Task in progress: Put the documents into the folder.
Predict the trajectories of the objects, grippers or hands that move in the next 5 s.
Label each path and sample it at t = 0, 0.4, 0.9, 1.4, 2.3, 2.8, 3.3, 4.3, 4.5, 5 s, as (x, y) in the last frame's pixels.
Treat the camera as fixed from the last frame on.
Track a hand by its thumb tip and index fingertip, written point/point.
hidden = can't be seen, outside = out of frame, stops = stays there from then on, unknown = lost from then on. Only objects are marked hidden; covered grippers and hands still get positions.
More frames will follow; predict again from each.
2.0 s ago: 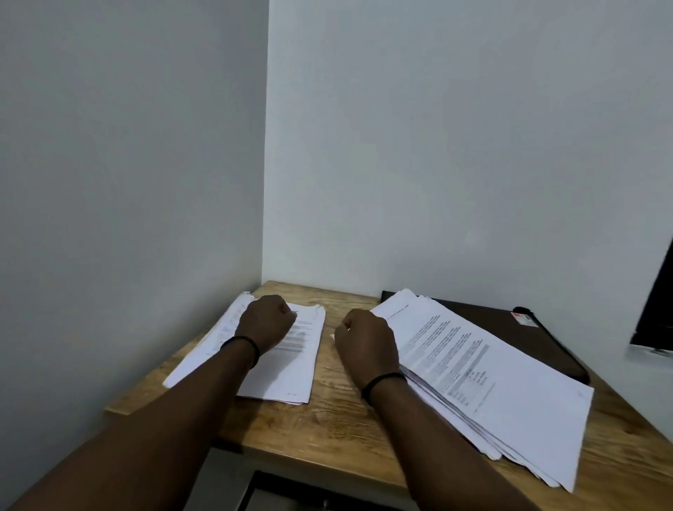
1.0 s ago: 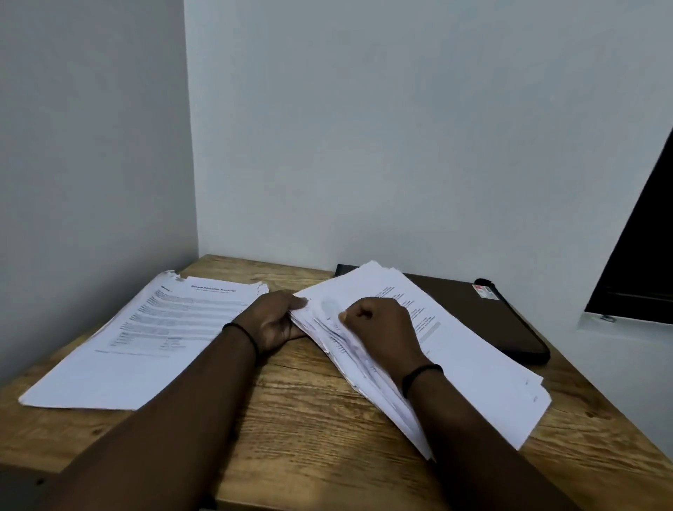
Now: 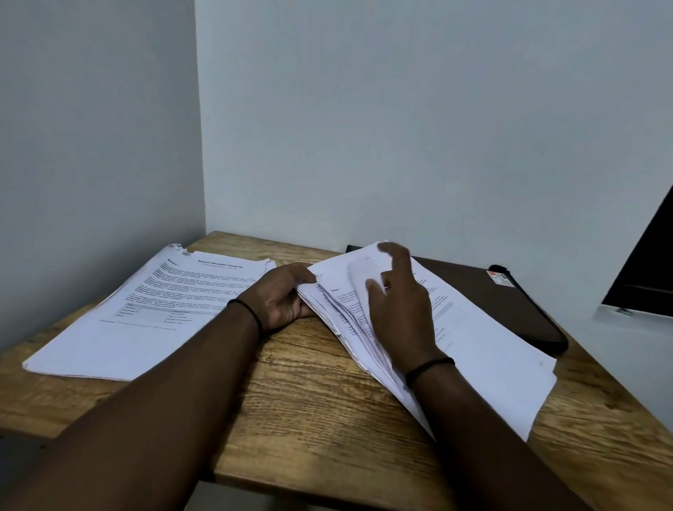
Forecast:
thick stack of printed papers: (433, 332) (436, 329) (444, 334) (440, 334) (438, 334) (440, 336) (435, 334) (442, 341) stops
left hand: (317, 285)/(325, 278) (317, 285)/(326, 278) (318, 285)/(330, 276) (315, 279)/(330, 279) (312, 280)/(327, 278) (313, 279)/(329, 280) (315, 274)/(332, 278) (319, 270)/(334, 278) (319, 277)/(334, 278) (318, 281)/(331, 276)
right hand: (372, 279)/(372, 254) (337, 299)/(347, 303) (384, 278)/(380, 254) (362, 286)/(362, 295) (357, 292)/(346, 293) (339, 300)/(356, 314) (326, 300)/(337, 307) (339, 301)/(351, 318) (334, 298)/(361, 317) (370, 292)/(352, 284)

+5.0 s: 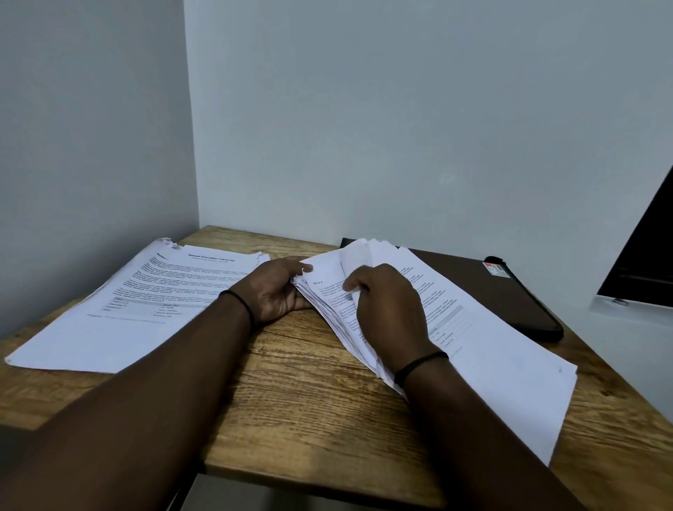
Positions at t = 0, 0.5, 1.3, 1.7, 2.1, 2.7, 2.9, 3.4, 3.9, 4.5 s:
thin stack of printed papers: (147, 299) (147, 299) (147, 299) (147, 299) (147, 299) (147, 299) (147, 299) (147, 299) (147, 299) (163, 304)
thick stack of printed papers: (442, 332) (441, 335) (447, 337) (447, 340) (451, 341) (454, 340) (457, 340) (473, 341) (470, 346) (470, 346)
printed paper sheet: hidden hidden hidden hidden hidden hidden hidden (344, 274) (307, 179) (269, 235)
left hand: (311, 273)/(325, 269) (313, 278)/(327, 273) (315, 274)/(327, 270) (315, 275)/(328, 273) (312, 273)/(324, 266) (305, 274)/(317, 266) (317, 252)/(318, 264) (330, 257)/(320, 274) (220, 69)/(240, 91) (140, 296)/(109, 284)
right hand: (364, 283)/(346, 275) (334, 289)/(348, 305) (352, 280)/(359, 277) (330, 294)/(333, 300) (358, 271)/(364, 290) (359, 268)/(361, 277) (359, 269)/(361, 279) (371, 281)/(363, 276) (370, 218)/(385, 190) (324, 213)/(327, 225)

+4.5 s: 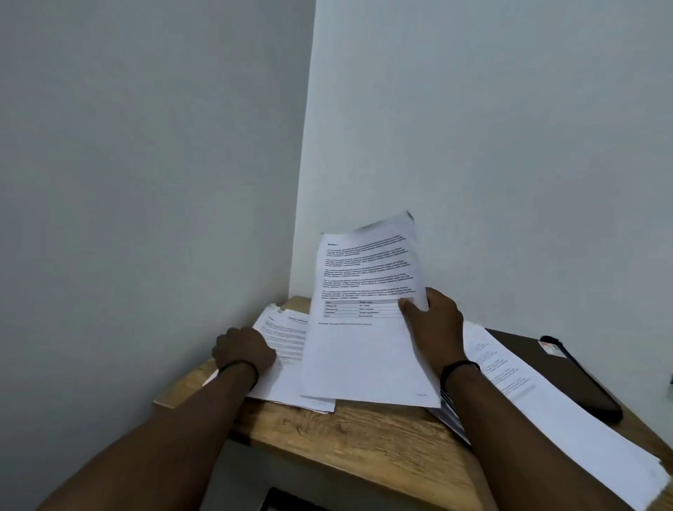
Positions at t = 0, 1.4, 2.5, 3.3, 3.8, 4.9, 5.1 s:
thin stack of printed papers: (279, 356) (327, 280) (299, 360) (302, 352) stops
thick stack of printed papers: (531, 406) (531, 406) (531, 406) (564, 416) (516, 370) (500, 379) (501, 381)
left hand: (267, 349)/(247, 339) (297, 267)/(295, 265) (308, 318)/(303, 315) (416, 356)/(413, 356) (413, 335)/(416, 328) (406, 339)/(414, 334) (406, 341)/(415, 335)
right hand: (405, 297)/(406, 306) (376, 261)/(367, 271) (383, 336)/(377, 332) (459, 396)/(485, 399) (442, 351)/(430, 339) (421, 380)/(429, 391) (425, 364)/(428, 374)

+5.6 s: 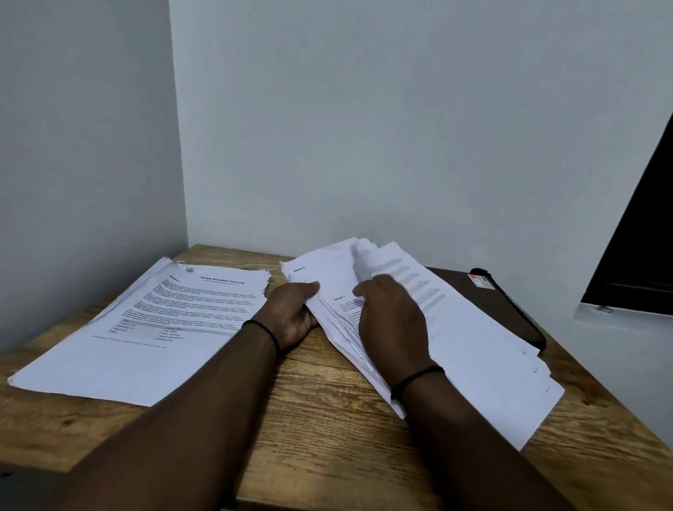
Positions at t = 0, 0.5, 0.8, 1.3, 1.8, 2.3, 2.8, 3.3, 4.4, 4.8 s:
left hand: (321, 288)/(330, 281) (323, 289)/(331, 282) (322, 291)/(329, 282) (319, 289)/(328, 284) (330, 299)/(334, 280) (326, 293)/(332, 281) (316, 281)/(329, 279) stops
right hand: (373, 306)/(359, 298) (351, 304)/(357, 318) (371, 289)/(374, 275) (352, 304)/(358, 318) (382, 286)/(382, 274) (358, 293)/(361, 308) (331, 311)/(348, 318) (345, 297)/(364, 318) (337, 307)/(364, 322) (370, 288)/(364, 275)

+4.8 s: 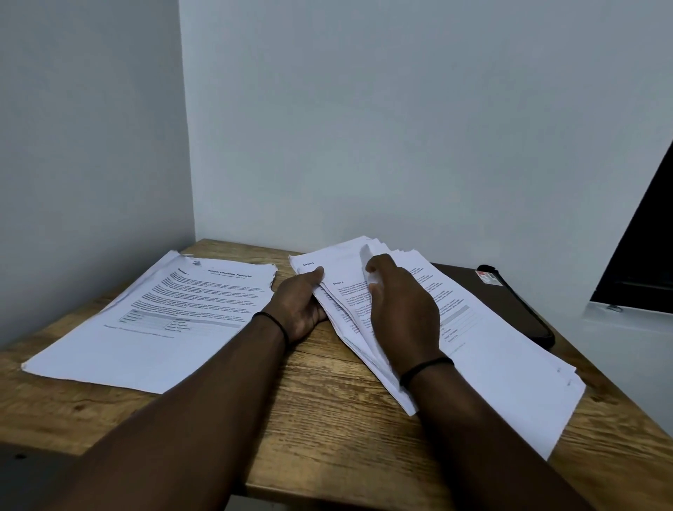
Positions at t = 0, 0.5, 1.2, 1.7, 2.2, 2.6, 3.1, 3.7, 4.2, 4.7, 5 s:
thick stack of printed papers: (445, 333) (443, 333) (447, 338) (447, 338) (447, 337) (457, 339) (467, 337) (500, 384) stops
printed paper sheet: hidden hidden hidden hidden hidden (361, 288) (359, 216) (307, 178) (434, 256) (471, 136) (399, 138)
printed paper sheet: hidden hidden hidden hidden hidden hidden hidden (199, 170) (267, 105) (347, 206) (374, 227)
left hand: (325, 274)/(335, 272) (324, 273)/(337, 272) (321, 262)/(302, 244) (348, 278)/(332, 300) (355, 283)/(359, 283) (364, 299)/(371, 297) (312, 182)/(319, 199) (212, 65)/(223, 79) (162, 48)/(184, 55) (269, 154)/(266, 165) (301, 169)/(293, 155)
right hand: (377, 281)/(371, 268) (345, 297)/(355, 295) (367, 282)/(375, 305) (382, 289)/(377, 264) (371, 281)/(380, 273) (388, 280)/(391, 250) (362, 263)/(366, 268) (377, 157)/(400, 196) (496, 215)/(481, 214) (423, 172)/(428, 173) (437, 148)/(434, 157)

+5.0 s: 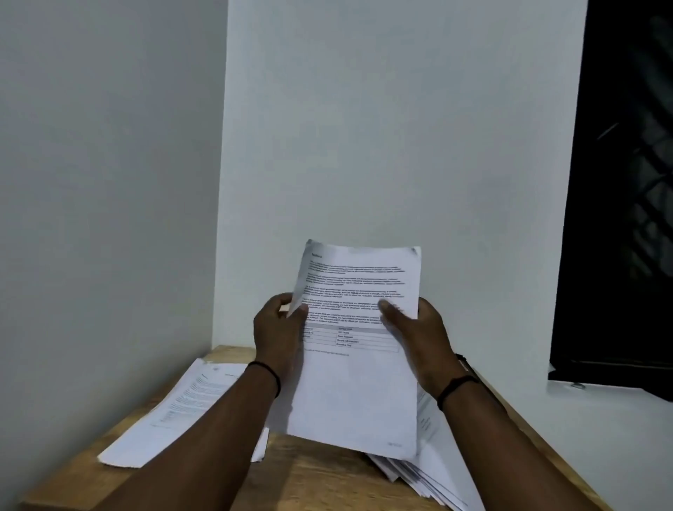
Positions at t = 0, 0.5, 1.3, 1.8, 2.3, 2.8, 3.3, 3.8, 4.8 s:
thin stack of printed papers: (191, 411) (191, 411) (214, 421) (209, 420) (242, 314) (294, 332) (312, 335) (308, 334) (243, 353)
printed paper sheet: (362, 286) (304, 288) hidden hidden hidden hidden hidden hidden hidden
printed paper sheet: (352, 339) (366, 335) (329, 335) (306, 357) (345, 328) hidden hidden hidden hidden
left hand: (306, 305)/(301, 297) (308, 303)/(313, 319) (239, 346)/(227, 364) (200, 412)/(176, 401) (213, 322)/(212, 319) (259, 326)/(257, 328) (270, 314)/(269, 320) (249, 299)/(251, 303) (222, 351)/(222, 340)
right hand: (380, 297)/(382, 296) (406, 312)/(403, 306) (362, 343)/(359, 335) (337, 361)/(335, 357) (372, 343)/(370, 332) (350, 308)/(340, 318) (354, 338)/(366, 330) (355, 334)/(363, 323) (271, 377)/(286, 363)

